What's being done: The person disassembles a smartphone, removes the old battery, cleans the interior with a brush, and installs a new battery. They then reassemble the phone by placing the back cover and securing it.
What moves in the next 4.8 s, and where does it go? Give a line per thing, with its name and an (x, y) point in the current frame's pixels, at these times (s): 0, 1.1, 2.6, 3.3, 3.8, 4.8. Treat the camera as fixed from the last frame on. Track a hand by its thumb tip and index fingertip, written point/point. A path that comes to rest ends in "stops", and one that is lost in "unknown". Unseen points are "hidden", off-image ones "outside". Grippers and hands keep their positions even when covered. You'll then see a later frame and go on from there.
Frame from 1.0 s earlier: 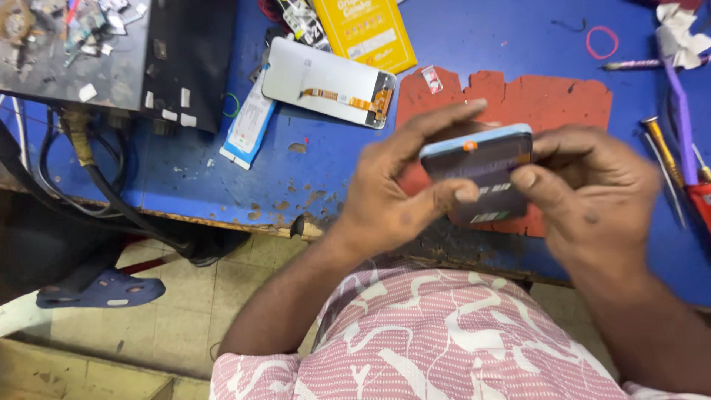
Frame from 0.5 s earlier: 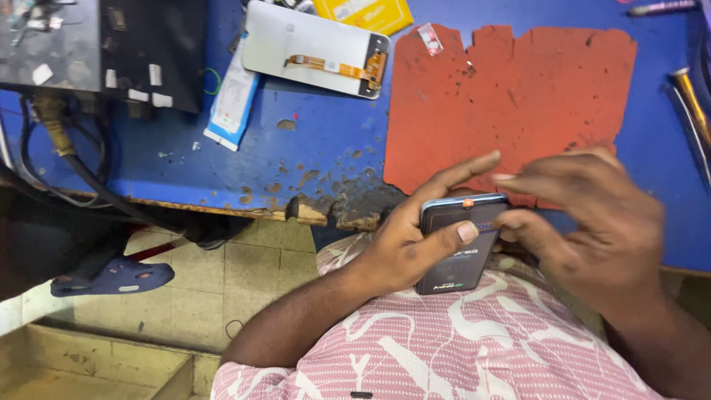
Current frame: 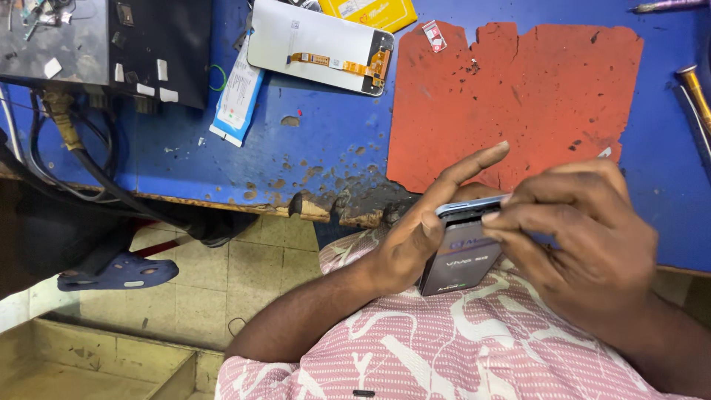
light blue smartphone body: (467, 228) (482, 240) (464, 227) (436, 234) (403, 240) (397, 198)
black phone screen with printed film: (462, 256) (492, 276) (472, 256) (448, 264) (411, 269) (412, 234)
left hand: (441, 226)/(489, 154) (485, 238)/(506, 192) (457, 222)/(467, 171) (422, 254)/(441, 236) (393, 255)/(405, 251) (384, 231)/(375, 196)
right hand: (490, 231)/(503, 217) (499, 244)/(504, 213) (509, 222)/(501, 202) (485, 245)/(490, 239) (457, 268)/(466, 260) (480, 266)/(463, 236)

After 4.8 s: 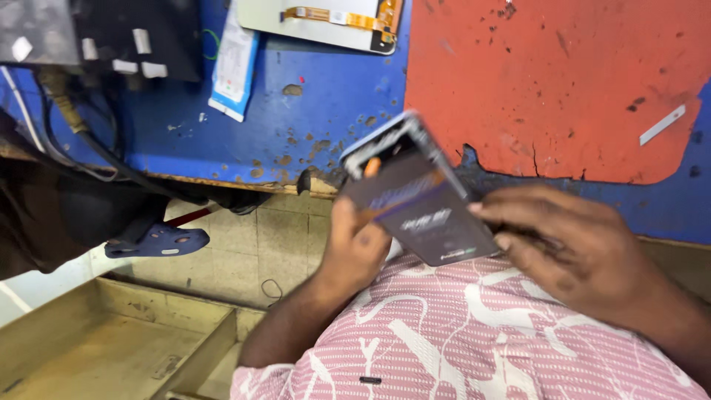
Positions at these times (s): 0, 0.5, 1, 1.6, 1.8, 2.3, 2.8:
light blue smartphone body: (405, 172) (517, 98) (623, 25) (598, 49) (583, 55) (572, 69) (611, 48)
black phone screen with printed film: (423, 213) (575, 97) (698, 42) (660, 66) (648, 73) (637, 89) outside
left hand: (392, 210)/(382, 170) (523, 106)/(505, 55) (549, 162)/(505, 175) (550, 125)/(505, 144) (530, 106)/(471, 138) (530, 77)/(478, 110) (558, 201)/(491, 188)
right hand: (502, 249)/(482, 215) (608, 99)/(549, 84) outside/(648, 104) (689, 82)/(626, 127) (674, 88)/(612, 131) (662, 103)/(601, 139) outside/(643, 131)

